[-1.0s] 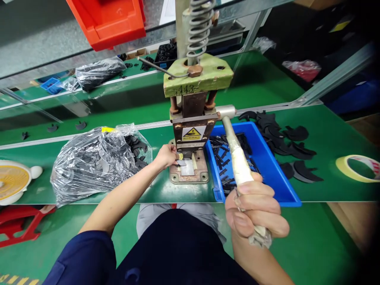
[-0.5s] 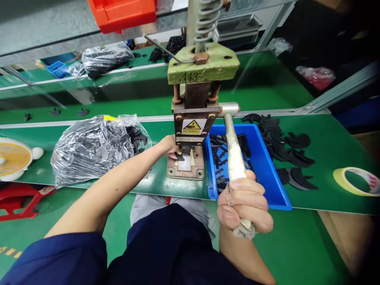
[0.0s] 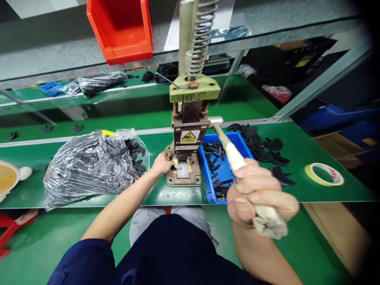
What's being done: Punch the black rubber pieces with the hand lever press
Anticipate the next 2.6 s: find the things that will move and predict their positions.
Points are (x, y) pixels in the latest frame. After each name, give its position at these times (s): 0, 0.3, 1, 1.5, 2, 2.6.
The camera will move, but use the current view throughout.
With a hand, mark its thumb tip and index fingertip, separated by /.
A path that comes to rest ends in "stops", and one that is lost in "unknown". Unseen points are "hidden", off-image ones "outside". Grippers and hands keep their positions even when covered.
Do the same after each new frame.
tape-wrapped press lever: (237, 162) (276, 133) (279, 130) stops
curved black rubber piece: (173, 167) (172, 166) (171, 185) (171, 194) (171, 197) (165, 191)
left hand: (177, 163)/(171, 158) (177, 160)/(169, 157) (166, 185)/(167, 184) (164, 191)/(167, 188) (158, 196)/(166, 196) (151, 189)/(156, 189)
right hand: (238, 193)/(255, 195) (239, 150)/(290, 114) (172, 190)/(170, 195) (174, 192)/(171, 194) (170, 190)/(165, 190) (163, 187)/(161, 189)

